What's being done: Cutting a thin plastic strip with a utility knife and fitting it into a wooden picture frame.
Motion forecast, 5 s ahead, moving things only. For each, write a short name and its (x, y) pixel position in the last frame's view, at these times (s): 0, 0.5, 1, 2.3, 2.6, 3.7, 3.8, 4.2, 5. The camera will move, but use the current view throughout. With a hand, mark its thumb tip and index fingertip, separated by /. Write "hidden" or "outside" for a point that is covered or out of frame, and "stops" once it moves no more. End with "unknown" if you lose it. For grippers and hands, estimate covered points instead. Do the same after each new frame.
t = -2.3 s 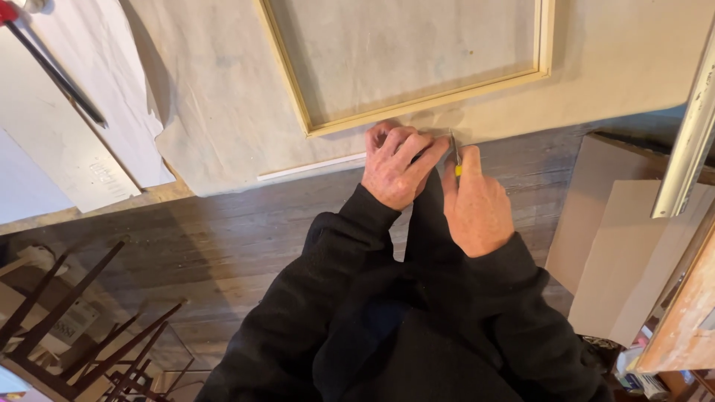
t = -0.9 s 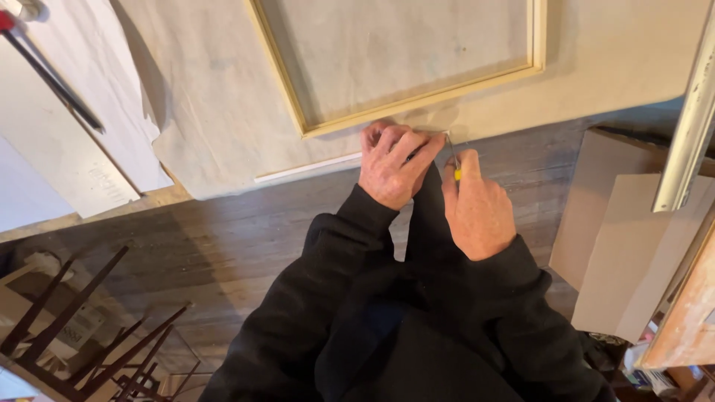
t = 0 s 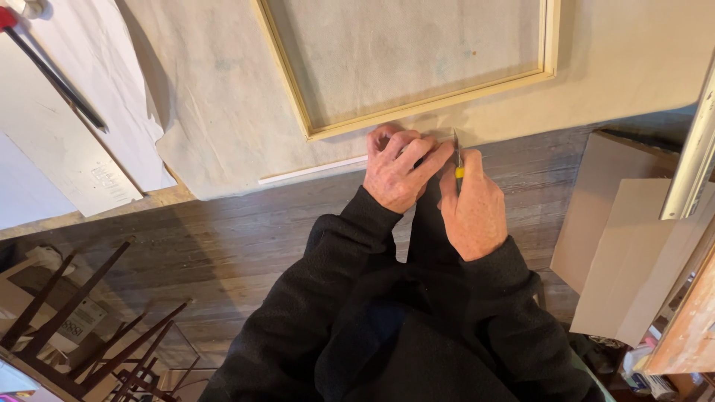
thin white plastic strip: (356, 160) (356, 161) (356, 160) (355, 161) (354, 159) (349, 162) (349, 162) (345, 203) (323, 367)
yellow and black utility knife: (459, 173) (457, 174) (458, 172) (459, 171) (458, 171) (474, 143) (478, 144) (505, 214) (378, 238)
left hand: (432, 154)/(456, 144) (435, 149)/(453, 140) (437, 149)/(453, 137) (436, 148)/(452, 138) (436, 148)/(452, 138) (426, 145)/(432, 147) (426, 148)/(430, 149) (421, 216)/(426, 213) outside
right hand: (450, 168)/(454, 166) (450, 170)/(456, 165) (447, 168)/(455, 164) (450, 169)/(460, 162) (448, 166)/(456, 165) (453, 141)/(461, 131) (455, 143)/(465, 133) (474, 213)/(483, 211) (350, 235)/(350, 226)

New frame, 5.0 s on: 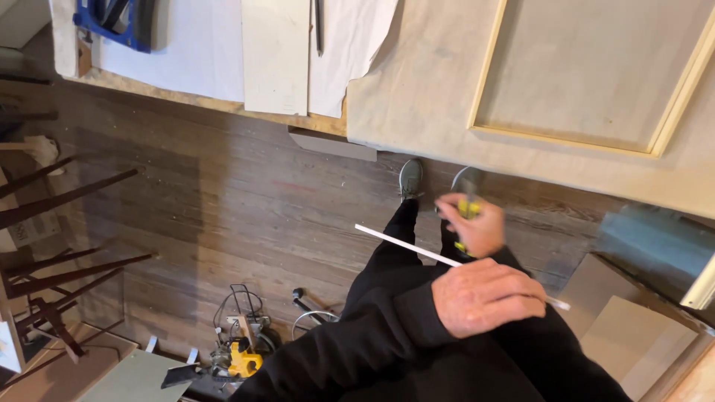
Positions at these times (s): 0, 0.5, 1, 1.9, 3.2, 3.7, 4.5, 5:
thin white plastic strip: (458, 265) (505, 242) (377, 182) (504, 308) (564, 333) (571, 331) (581, 336) (584, 336)
yellow and black utility knife: (467, 217) (526, 275) (540, 269) (679, 377) outside outside outside hidden
left hand: (523, 313)/(543, 304) (487, 230)/(464, 212) (264, 138)/(267, 120) (566, 338)/(588, 325) outside outside outside outside
right hand: (443, 207)/(444, 200) (494, 259)/(500, 230) (485, 261)/(492, 241) (573, 332)/(603, 331) (630, 395)/outside outside outside outside

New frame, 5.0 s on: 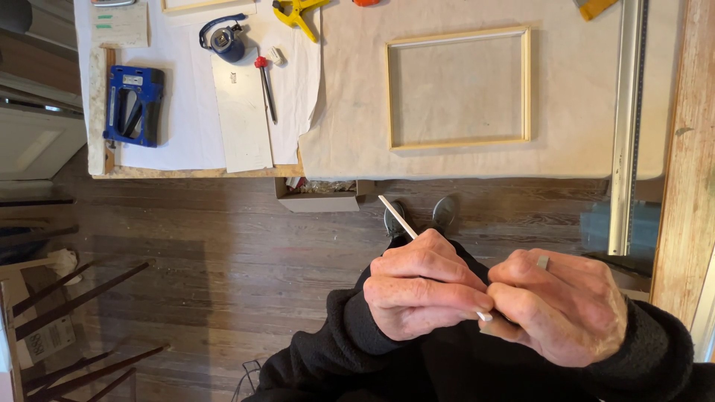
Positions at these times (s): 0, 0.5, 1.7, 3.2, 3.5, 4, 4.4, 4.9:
thin white plastic strip: (425, 247) (429, 247) (427, 245) (370, 260) (375, 260) (394, 227) (416, 171) (408, 149)
yellow and black utility knife: hidden hidden hidden (498, 235) (491, 235) (483, 216) (505, 204) (480, 180)
left hand: (478, 313)/(481, 303) (483, 312)/(484, 300) (480, 306)/(482, 297) (482, 310)/(488, 300) (490, 303)/(494, 290) (495, 253)/(502, 237) (478, 183)/(483, 179) (459, 150)/(465, 148)
right hand: (473, 306)/(493, 297) (474, 304)/(492, 293) (475, 293)/(494, 282) (470, 306)/(479, 288) (471, 295)/(482, 283) (471, 252)/(483, 246) (495, 202)/(485, 208) (471, 174)/(477, 163)

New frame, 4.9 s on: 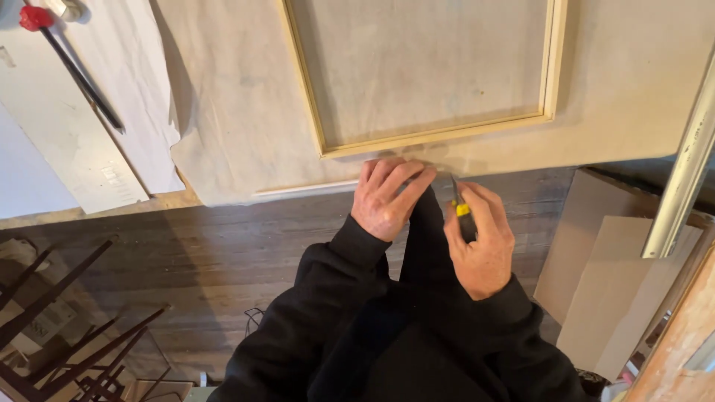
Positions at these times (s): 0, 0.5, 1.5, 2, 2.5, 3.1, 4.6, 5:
yellow and black utility knife: (464, 214) (453, 206) (447, 201) (448, 202) (448, 203) (448, 203) (445, 199) (444, 198)
left hand: (429, 176)/(437, 170) (425, 174)/(435, 168) (420, 172)/(442, 164) (421, 173)/(444, 163) (419, 177)/(447, 166) (420, 180)/(447, 168) stops
right hand: (450, 203)/(459, 186) (442, 195)/(453, 180) (436, 194)/(447, 178) (438, 196)/(448, 178) (437, 194)/(447, 177) (438, 194)/(446, 178) (436, 191)/(442, 186) (435, 191)/(442, 187)

